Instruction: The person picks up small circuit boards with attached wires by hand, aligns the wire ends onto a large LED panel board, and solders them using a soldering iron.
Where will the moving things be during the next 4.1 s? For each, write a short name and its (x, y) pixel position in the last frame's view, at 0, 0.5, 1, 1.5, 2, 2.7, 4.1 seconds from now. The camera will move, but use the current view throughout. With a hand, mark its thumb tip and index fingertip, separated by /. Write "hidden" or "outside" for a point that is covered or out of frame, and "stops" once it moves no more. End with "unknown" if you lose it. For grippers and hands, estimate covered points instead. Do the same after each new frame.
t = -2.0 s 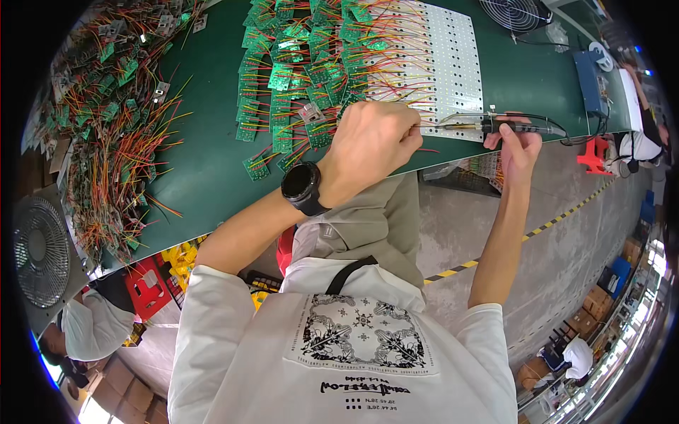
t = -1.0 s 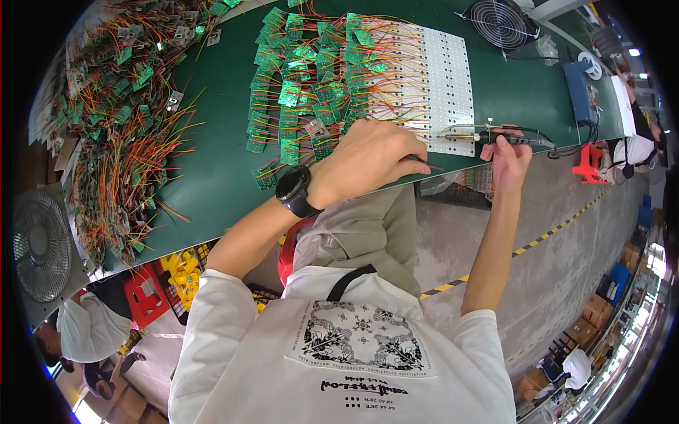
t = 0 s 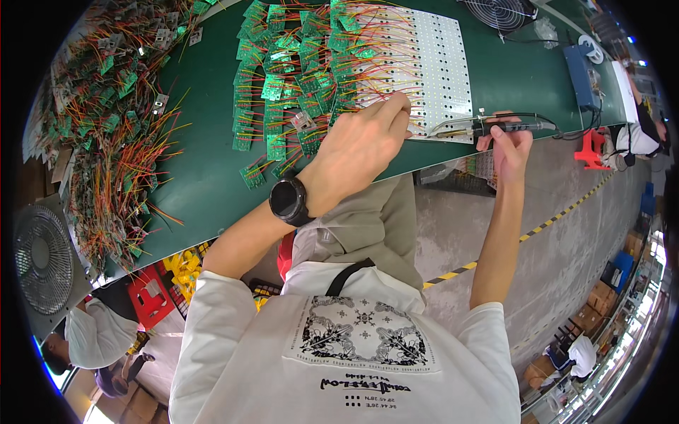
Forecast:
soldering iron: (490, 128) (489, 129) (487, 128) (488, 130) (492, 131) (504, 107) (507, 56)
white LED panel: (420, 72) (420, 72) (420, 72) (420, 72) (420, 72) (419, 72) (413, 84)
left hand: (404, 133)/(396, 125) (403, 134)/(396, 128) (402, 135)/(395, 127) (402, 134)/(396, 128) (401, 135)/(394, 128) (445, 170)/(449, 137) (446, 175)/(454, 152)
right hand: (495, 127)/(492, 115) (492, 129)/(490, 117) (491, 129)/(488, 118) (491, 128)/(488, 118) (498, 130)/(494, 117) (503, 107)/(501, 99) (506, 52)/(500, 50)

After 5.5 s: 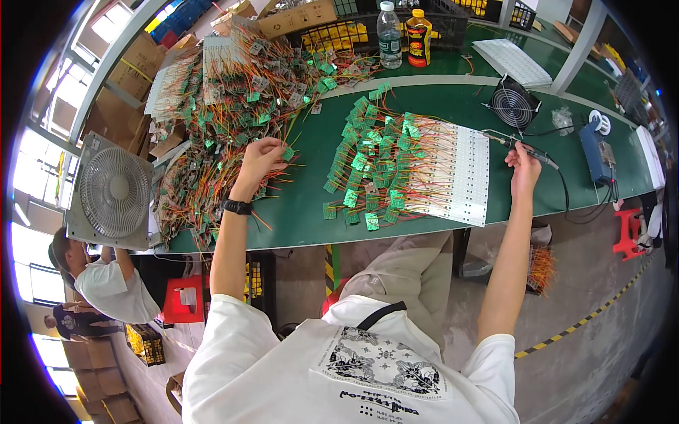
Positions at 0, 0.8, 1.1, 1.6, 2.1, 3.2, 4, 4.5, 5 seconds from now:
small green circuit board with wires: (287, 154) (373, 104) (384, 110) (400, 120) (413, 128) stops
left hand: (282, 146)/(285, 143) (372, 91)/(374, 88) (455, 98)/(456, 100) (466, 113)/(464, 118) (465, 123)/(465, 123) (462, 128)/(461, 127) (463, 128)/(462, 127) stops
right hand: (518, 143)/(516, 144) (521, 146)/(518, 147) (528, 149)/(525, 149) (538, 151)/(535, 150) (534, 144)/(533, 143) (519, 143)/(519, 143) (520, 144)/(519, 142) (519, 144)/(518, 142) (525, 144)/(523, 143)

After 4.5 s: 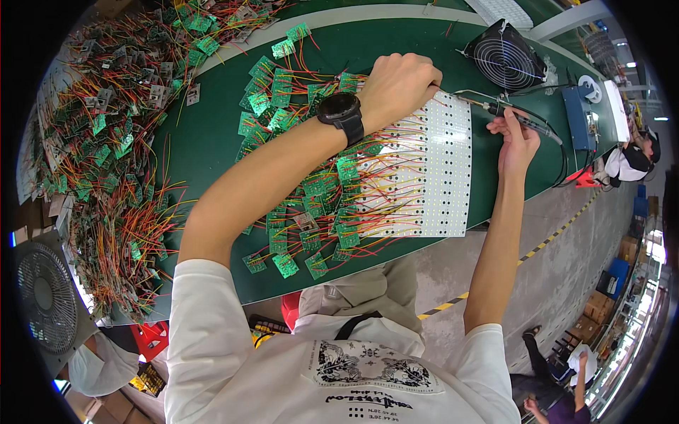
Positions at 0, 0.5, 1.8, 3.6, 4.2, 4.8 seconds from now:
small green circuit board with wires: hidden hidden hidden hidden (170, 213) (188, 217)
left hand: (433, 87)/(431, 85) (443, 87)/(437, 83) (437, 93)/(436, 91) (189, 194)/(170, 176) (183, 206)/(171, 200) (204, 210)/(197, 200)

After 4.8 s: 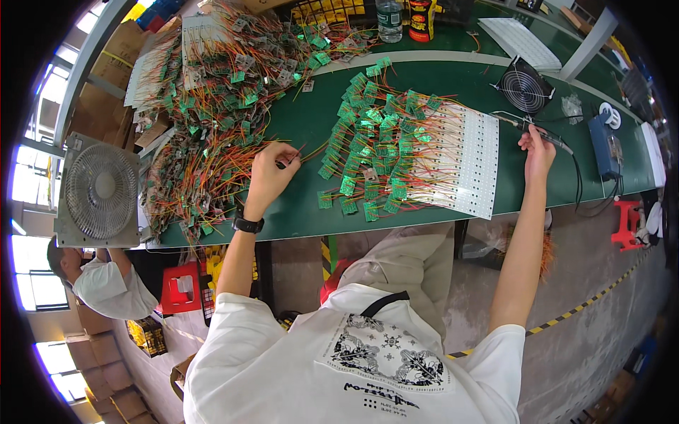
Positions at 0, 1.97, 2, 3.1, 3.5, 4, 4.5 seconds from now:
left hand: (297, 160)/(294, 151) (468, 120)/(468, 118) (467, 120)/(467, 118) (467, 119)/(468, 119) (476, 121)/(474, 116) (471, 125)/(470, 122) (470, 121)/(471, 118)

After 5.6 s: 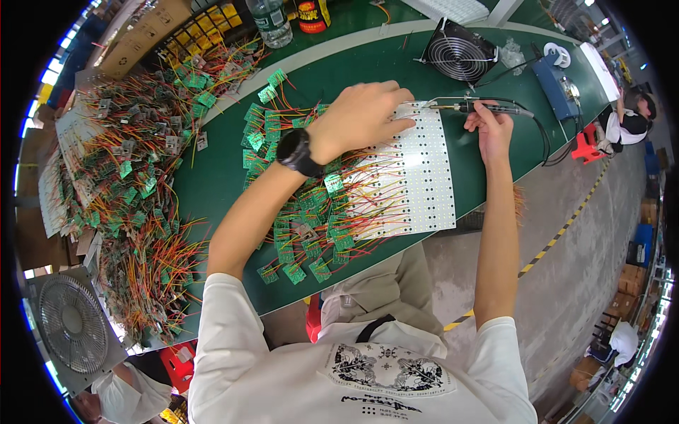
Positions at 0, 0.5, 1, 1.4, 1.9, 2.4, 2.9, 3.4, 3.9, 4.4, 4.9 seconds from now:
small green circuit board with wires: hidden hidden hidden hidden (198, 194) (208, 231) (220, 197) (235, 172) (388, 144) hidden hidden
left hand: (405, 114)/(406, 102) (267, 183)/(263, 173) (196, 262)/(175, 249) (182, 272)/(176, 264) (195, 206)/(186, 206) (211, 224)/(207, 220) (232, 197)/(222, 181) (229, 161)/(230, 158) (405, 100)/(407, 105) (409, 120)/(405, 114) (403, 116)/(399, 112)

